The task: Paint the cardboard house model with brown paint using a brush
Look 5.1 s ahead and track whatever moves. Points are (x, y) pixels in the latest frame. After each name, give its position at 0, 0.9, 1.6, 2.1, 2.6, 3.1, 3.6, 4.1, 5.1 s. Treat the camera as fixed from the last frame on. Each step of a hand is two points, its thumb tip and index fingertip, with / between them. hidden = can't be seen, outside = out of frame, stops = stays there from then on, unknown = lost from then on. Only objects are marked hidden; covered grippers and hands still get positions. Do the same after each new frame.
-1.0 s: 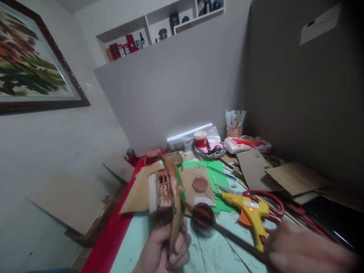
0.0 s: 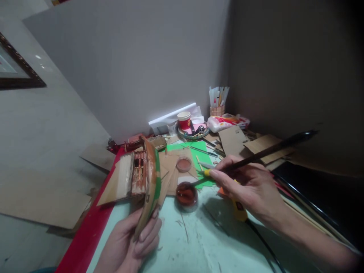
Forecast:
cardboard house boat model: (142, 178) (151, 182) (155, 183) (160, 185) (159, 187) (166, 190) (170, 193) stops
long dark paintbrush: (247, 161) (243, 175) (248, 167) (256, 150) (245, 147) (231, 144) (242, 137) (253, 136) (268, 135)
left hand: (156, 218)/(155, 211) (158, 209)/(158, 222) (159, 213)/(162, 227) (165, 217)/(169, 230) (161, 224)/(167, 239) (169, 224)/(171, 243) (171, 226)/(170, 250) (171, 225)/(174, 246) (171, 226)/(174, 248)
right hand: (207, 170)/(215, 178) (209, 183)/(211, 192) (226, 169)/(229, 178) (265, 142)/(258, 144) unknown

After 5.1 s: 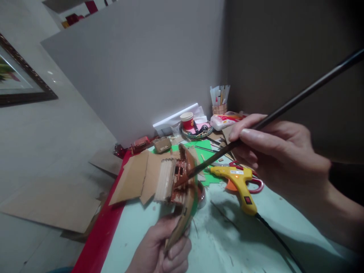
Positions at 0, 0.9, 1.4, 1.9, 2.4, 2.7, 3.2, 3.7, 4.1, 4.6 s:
cardboard house boat model: (180, 186) (181, 186) (181, 186) (182, 186) (182, 187) (181, 187) (182, 188) (182, 189) (188, 191) (191, 194)
long dark paintbrush: (264, 122) (267, 118) (261, 123) (271, 117) (254, 126) (267, 118) (264, 121) (277, 113) (261, 125) (264, 125)
left hand: (181, 217)/(185, 237) (182, 217)/(181, 239) (184, 218)/(177, 241) (184, 220)/(179, 239) (183, 218)/(175, 245) (182, 218)/(173, 247) (179, 220)/(178, 236) (187, 222)/(182, 239) (189, 227)/(178, 240) (190, 229)/(177, 238)
right hand: (238, 134)/(234, 139) (241, 130)/(237, 136) (234, 136)/(232, 143) (243, 128)/(238, 134) (231, 138)/(229, 147) (238, 132)/(235, 137) (234, 138)/(233, 148) (244, 129)/(241, 134) (246, 130)/(245, 145) (240, 139)/(241, 151)

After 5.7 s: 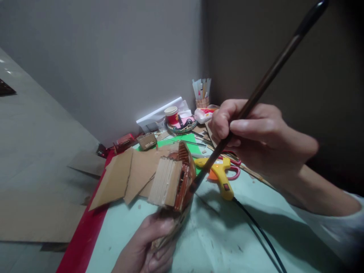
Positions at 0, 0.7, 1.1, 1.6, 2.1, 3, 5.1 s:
cardboard house boat model: (174, 188) (175, 189) (174, 187) (161, 180) (134, 178) (133, 178) hidden
long dark paintbrush: (250, 105) (249, 99) (262, 100) (259, 110) (192, 200) (217, 202) (179, 216)
left hand: (173, 221)/(160, 235) (175, 218)/(161, 233) (174, 218)/(157, 237) (167, 206)/(156, 231) (149, 198)/(149, 222) (149, 197)/(149, 220) unknown
right hand: (225, 125)/(225, 134) (214, 135)/(215, 143) (224, 133)/(226, 142) (230, 117)/(222, 126) (192, 201)/(181, 208) (186, 185)/(188, 209) (173, 217)/(174, 226)

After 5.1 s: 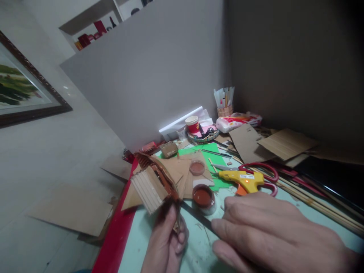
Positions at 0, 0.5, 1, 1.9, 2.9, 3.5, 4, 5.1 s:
cardboard house boat model: hidden (164, 184) (187, 191) (200, 199) (189, 192) (181, 189) (190, 191) (196, 198)
long dark paintbrush: (219, 231) (246, 192) (266, 163) (268, 166) (282, 162) (276, 156) (280, 170) (275, 158)

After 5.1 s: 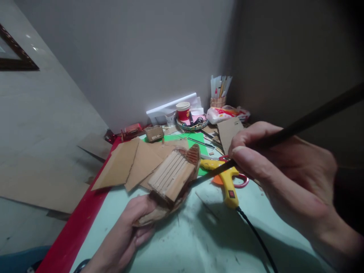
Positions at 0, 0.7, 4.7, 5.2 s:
cardboard house boat model: (172, 182) (169, 178) (146, 161) (138, 160)
long dark paintbrush: (267, 142) (277, 143) hidden hidden
left hand: (161, 202)/(151, 214) (158, 200)/(145, 212) (139, 174)/(142, 189) (136, 176)/(133, 191)
right hand: (233, 147)/(236, 163) (241, 146)/(248, 151) unknown

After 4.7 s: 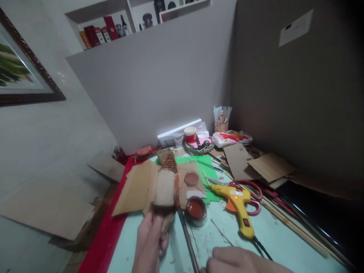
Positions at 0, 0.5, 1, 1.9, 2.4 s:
cardboard house boat model: (167, 190) (161, 188) (155, 187) (164, 189) (168, 189)
left hand: (165, 203)/(164, 216) (162, 205)/(158, 218) (159, 207)/(153, 220) (165, 206)/(159, 218) (169, 205)/(163, 220)

